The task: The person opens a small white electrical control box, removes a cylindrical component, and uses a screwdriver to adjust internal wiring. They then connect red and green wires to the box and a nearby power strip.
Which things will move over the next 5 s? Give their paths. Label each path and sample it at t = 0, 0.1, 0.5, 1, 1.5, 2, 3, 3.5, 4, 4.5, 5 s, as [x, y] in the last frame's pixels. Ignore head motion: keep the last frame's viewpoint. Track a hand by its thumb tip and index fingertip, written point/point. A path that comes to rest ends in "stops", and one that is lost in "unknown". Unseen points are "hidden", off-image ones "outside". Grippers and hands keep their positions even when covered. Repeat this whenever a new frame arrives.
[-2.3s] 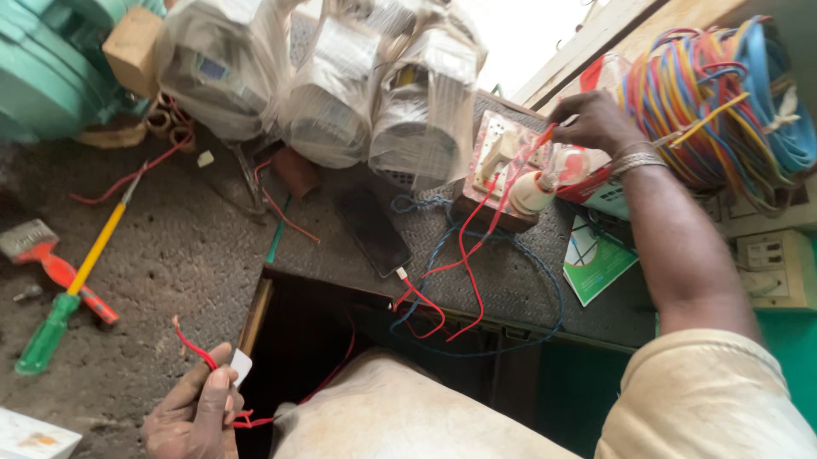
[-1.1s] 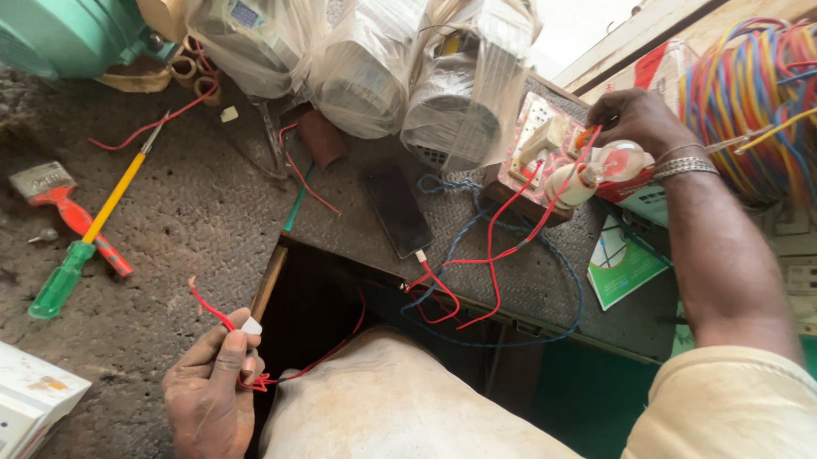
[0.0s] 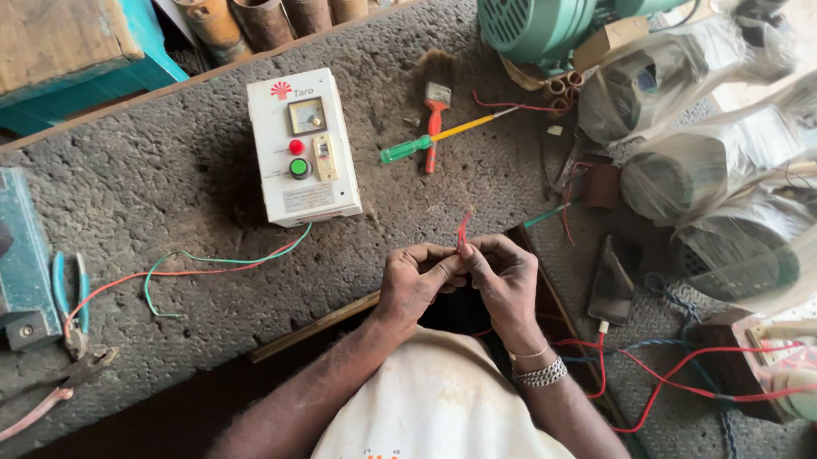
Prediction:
red test lead wires: [462, 240] [467, 242] [447, 235] [402, 302] [229, 383] [213, 382] [206, 354] [202, 366] [209, 361] stops
small white paper piece: hidden hidden [445, 261] [431, 276] [403, 278] stops
red control box wire: [160, 273] [160, 273] [160, 273] [160, 273] [160, 273] [160, 273] [160, 273] [160, 273] [183, 118] [192, 223] [169, 164]
green control box wire: [185, 254] [185, 254] [185, 254] [185, 254] [185, 254] [185, 254] [185, 254] [185, 254] [198, 166] [244, 231] [236, 226]
left hand: [459, 254]/[461, 257] [449, 248]/[454, 250] [432, 240]/[432, 244] [374, 252]/[374, 254] [171, 373]/[169, 365] [146, 363]/[147, 361] [206, 359]/[216, 351] [189, 367]/[205, 365] [197, 366]/[211, 363] stops
right hand: [466, 247]/[464, 248] [472, 244]/[469, 246] [467, 244]/[468, 246] [455, 254]/[453, 254] [252, 311]/[248, 308] [244, 312]/[244, 308] [218, 365]/[221, 359] [195, 287]/[160, 253] [232, 176]/[244, 172] [255, 197]/[253, 199] [244, 207]/[236, 199]

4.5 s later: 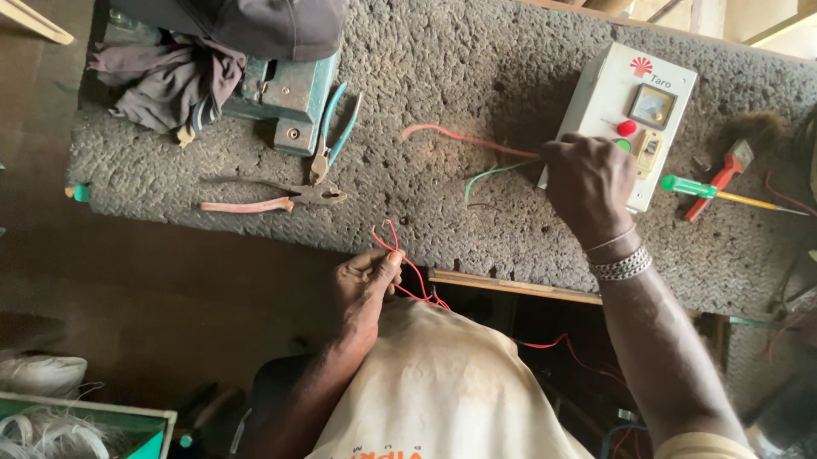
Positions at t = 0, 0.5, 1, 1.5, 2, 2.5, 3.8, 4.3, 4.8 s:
red test lead wires: [403, 260] [407, 257] [409, 259] [426, 272] [449, 313] [440, 287] [427, 265] [419, 265] [420, 261]
white Taro control box: [627, 128] [627, 128] [649, 145] [621, 136] stops
red control box wire: [472, 139] [482, 76] [497, 130] [475, 159] stops
green control box wire: [493, 171] [477, 160] [503, 179] [490, 178] stops
left hand: [396, 256]/[402, 259] [399, 255]/[405, 257] [399, 255]/[407, 257] [418, 265]/[424, 266] [436, 266]/[438, 268] [411, 226]/[409, 219] [376, 169]/[369, 169] [370, 167]/[362, 168] [368, 163]/[362, 163]
right hand: [548, 154]/[541, 154] [512, 152]/[513, 142] [549, 187]/[548, 172] [463, 294]/[459, 277] [476, 294]/[472, 296] [515, 284]/[515, 281] [506, 280]/[511, 279] [500, 278]/[505, 277] [499, 279]/[506, 278]

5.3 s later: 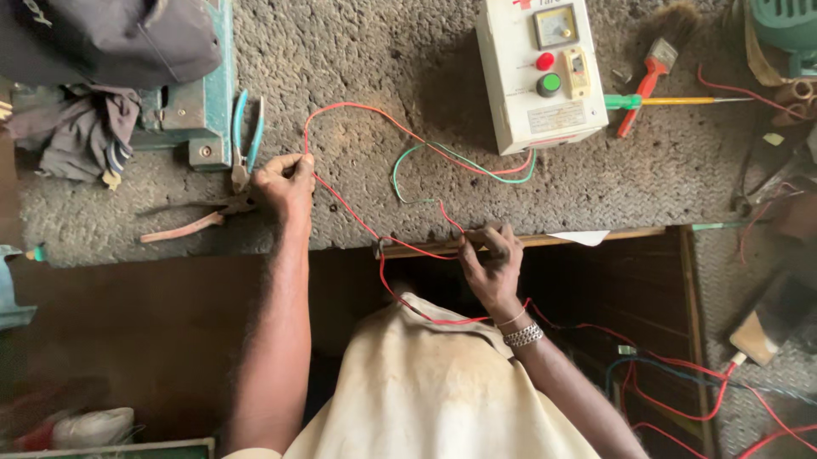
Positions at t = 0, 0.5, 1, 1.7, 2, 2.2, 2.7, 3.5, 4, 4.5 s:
red test lead wires: [383, 240] [384, 243] [376, 251] [476, 236] [477, 238] [472, 246] [460, 241] [457, 244] [429, 245] [396, 267]
left hand: [309, 158]/[307, 160] [309, 157]/[307, 158] [301, 161]/[296, 162] [469, 240]/[466, 236] [479, 240]/[481, 249] [471, 238]/[473, 245] [459, 239]/[460, 248] [456, 241]/[458, 244] [420, 240]/[418, 237] [351, 195]/[346, 193]
right hand: [460, 241]/[466, 241] [460, 239]/[465, 239] [458, 240]/[463, 245] [486, 253]/[485, 256] [483, 259]/[481, 256] [532, 231]/[530, 226] [591, 60]/[601, 57] [469, 267]/[472, 251] [450, 254]/[450, 250] [470, 238]/[472, 240]

